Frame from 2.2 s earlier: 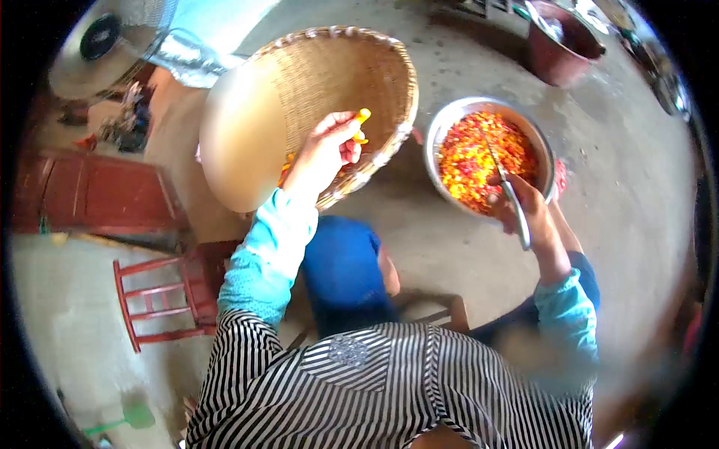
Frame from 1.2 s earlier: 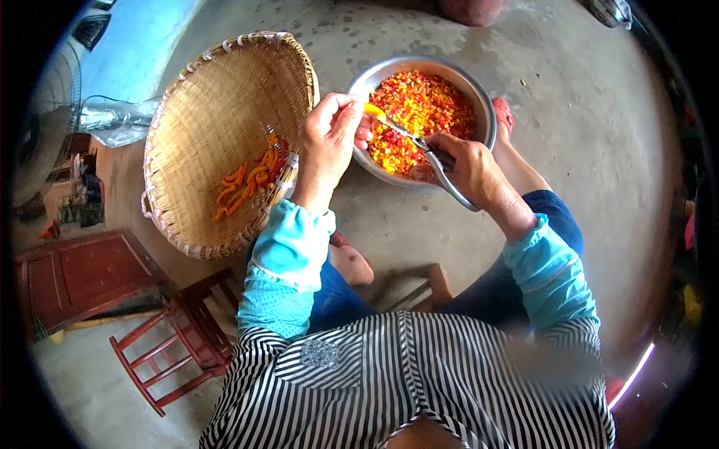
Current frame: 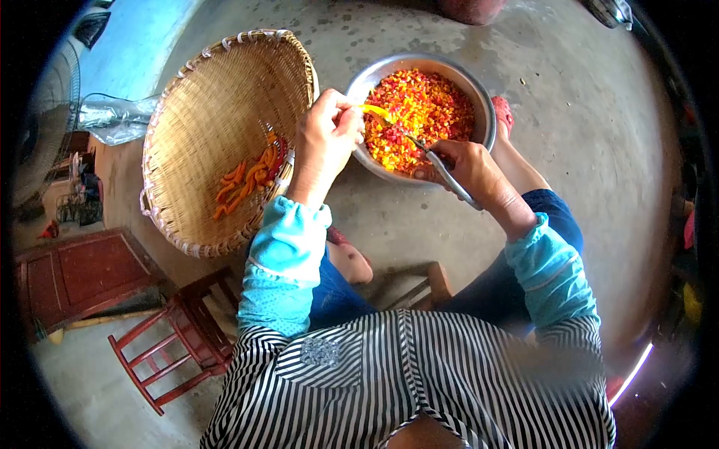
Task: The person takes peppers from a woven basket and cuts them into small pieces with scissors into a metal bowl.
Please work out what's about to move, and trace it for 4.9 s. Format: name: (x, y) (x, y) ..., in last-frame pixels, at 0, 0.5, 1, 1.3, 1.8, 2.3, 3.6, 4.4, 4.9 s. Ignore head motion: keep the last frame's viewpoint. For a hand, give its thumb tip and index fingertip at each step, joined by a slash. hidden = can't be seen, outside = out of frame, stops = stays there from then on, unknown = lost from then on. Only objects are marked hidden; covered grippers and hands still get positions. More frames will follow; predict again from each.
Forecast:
handful of yellow peppers: (374, 112) (375, 121) (376, 125) (377, 131) (377, 129) (373, 132) (375, 112) stops
left hand: (355, 109)/(354, 108) (360, 116)/(359, 119) (358, 115)/(358, 122) (362, 120)/(360, 127) (362, 117)/(362, 126) (358, 116)/(356, 123) (365, 102)/(363, 105) (355, 93)/(355, 97) (352, 93)/(350, 94)

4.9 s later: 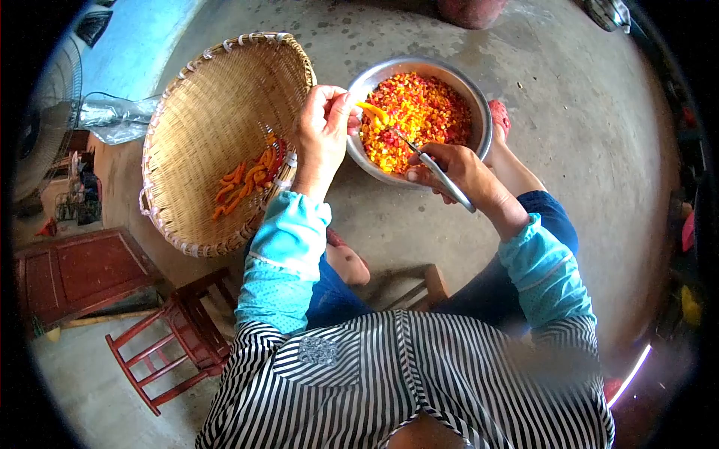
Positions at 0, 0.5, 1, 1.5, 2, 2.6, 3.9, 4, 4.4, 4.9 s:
metal scissors: (422, 156) (425, 154) (424, 154) (424, 151) (423, 154) (420, 156) (423, 168) stops
handful of yellow peppers: (372, 111) (380, 117) (380, 116) (380, 115) (379, 116) (378, 117) (358, 140) (358, 140) (356, 142) (353, 144)
left hand: (350, 96)/(348, 97) (362, 102)/(362, 107) unknown
right hand: (408, 175)/(415, 161) (412, 172)/(418, 161) (414, 174)/(419, 160) (415, 171)/(419, 160) (410, 174)/(416, 162) (408, 178)/(412, 167) (417, 193)/(423, 173) stops

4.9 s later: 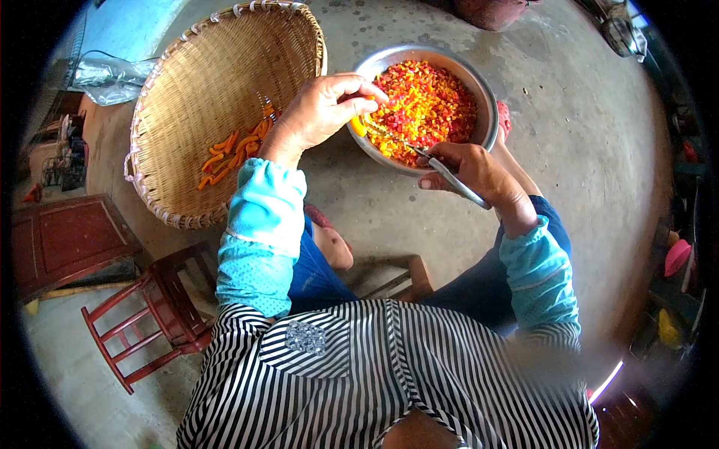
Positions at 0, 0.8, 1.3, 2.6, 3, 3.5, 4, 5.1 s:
metal scissors: (430, 159) (430, 160) (433, 155) (434, 148) (434, 144) (431, 140) (434, 141) (443, 135)
handful of yellow peppers: (362, 122) (361, 123) (361, 114) (374, 108) (379, 104) (379, 99) (381, 91) (369, 84)
left hand: (373, 104)/(381, 100) (373, 104)/(379, 99) (374, 95)/(379, 89) (372, 86)/(377, 85) (378, 83)/(382, 80) (371, 78)/(376, 75) (363, 76)/(376, 75) (350, 66)/(361, 65)
right hand: (422, 185)/(428, 165) (420, 186)/(425, 164) (422, 178)/(428, 157) (425, 170)/(434, 146) (425, 162)/(434, 143) (421, 162)/(432, 142) (425, 158)/(432, 141) (434, 151)/(444, 132)

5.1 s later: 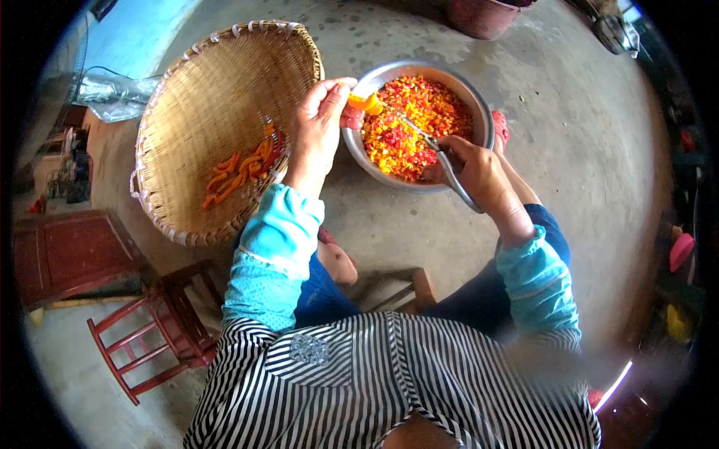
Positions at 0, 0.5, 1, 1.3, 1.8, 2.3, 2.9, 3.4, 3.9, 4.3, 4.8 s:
metal scissors: (438, 149) (431, 165) (432, 162) (428, 168) (427, 175) (430, 169) (428, 167) (428, 164) stops
handful of yellow peppers: (364, 103) (365, 119) (361, 116) (366, 121) (374, 133) (373, 123) (379, 121) (378, 126) (380, 125) (380, 122) (383, 129)
left hand: (345, 87)/(356, 85) (361, 95)/(371, 93) (352, 95)/(360, 95) (358, 98)/(367, 97) (376, 111)/(380, 107) (369, 101)/(374, 99) (373, 102)/(376, 100) (372, 105)/(375, 109) (370, 105)/(372, 107) (371, 104)/(372, 106) (371, 108)/(373, 112)
right hand: (429, 166)/(439, 147) (422, 189)/(422, 170) (425, 189)/(423, 177) (420, 193)/(419, 182) (418, 197)/(417, 187) (419, 193)/(421, 180) (416, 188)/(422, 175) (419, 186)/(425, 169) (419, 184)/(430, 169) (423, 174)/(435, 160) (425, 175)/(434, 160)

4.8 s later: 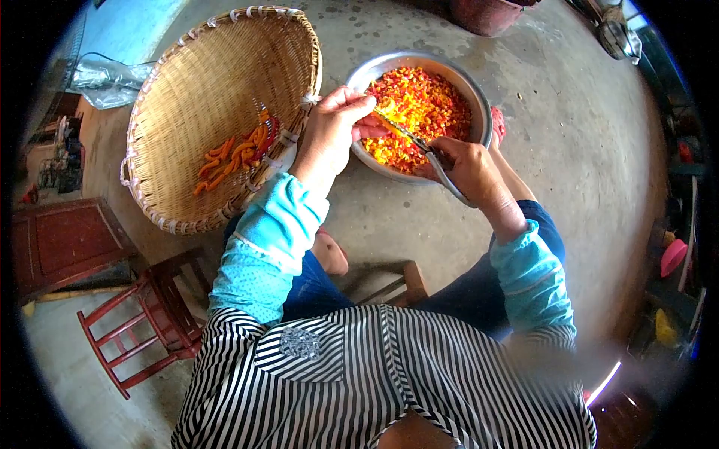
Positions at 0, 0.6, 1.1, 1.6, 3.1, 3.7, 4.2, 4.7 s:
metal scissors: (427, 152) (431, 149) (431, 147) (450, 139) (437, 149) (428, 156) (437, 145) (425, 159)
handful of yellow peppers: (382, 118) (383, 123) (385, 123) (373, 97) (391, 102) (370, 90) (381, 96) (371, 100)
left hand: (370, 96)/(372, 100) (372, 98)/(374, 103) (370, 95)/(373, 100) (358, 90)/(357, 94) (386, 109)/(382, 101) (362, 92)/(359, 85) (379, 105)/(379, 97) (363, 94)/(366, 97)
right hand: (422, 166)/(431, 152) (427, 162)/(434, 145) (431, 160)/(436, 145) (437, 149)/(446, 133) (423, 163)/(422, 165) (419, 173)/(417, 174) (423, 161)/(427, 167) (415, 178)/(420, 177)

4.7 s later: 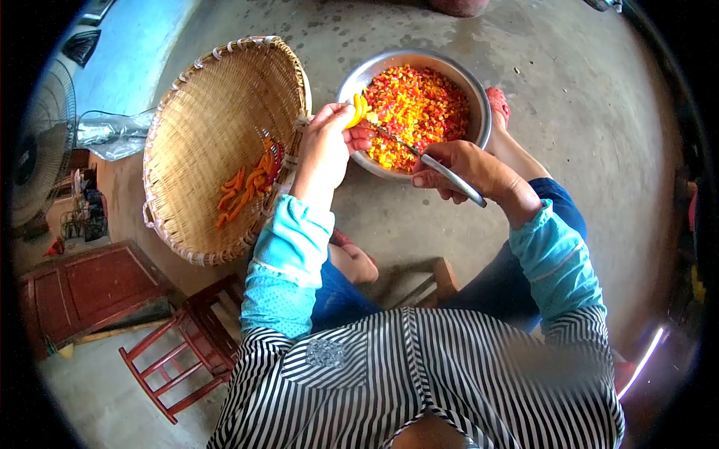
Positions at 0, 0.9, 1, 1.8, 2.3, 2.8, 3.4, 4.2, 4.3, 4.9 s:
metal scissors: (422, 157) (428, 147) (428, 148) (430, 144) (431, 145) (424, 148) (431, 147) (433, 142) (431, 148) (430, 152)
handful of yellow peppers: (358, 110) (366, 105) (367, 106) (359, 99) (368, 104) (368, 103) (376, 115) (379, 117) (380, 116) (381, 122)
left hand: (349, 106)/(353, 108) (360, 110)/(363, 107) (364, 112)/(367, 107) (351, 103)/(359, 99) (364, 111)/(371, 106) (357, 107)/(364, 95) (381, 127)/(386, 130) (382, 126)/(381, 137) (383, 124)/(382, 135) (386, 128)/(381, 141)
right hand: (415, 178)/(422, 176) (418, 167)/(425, 166) (422, 166)/(426, 165) (419, 165)/(422, 153) (420, 166)/(424, 163) (424, 166)/(419, 174) (427, 160)/(429, 143) (430, 151)/(439, 146) (427, 155)/(435, 148) (427, 159)/(438, 165)

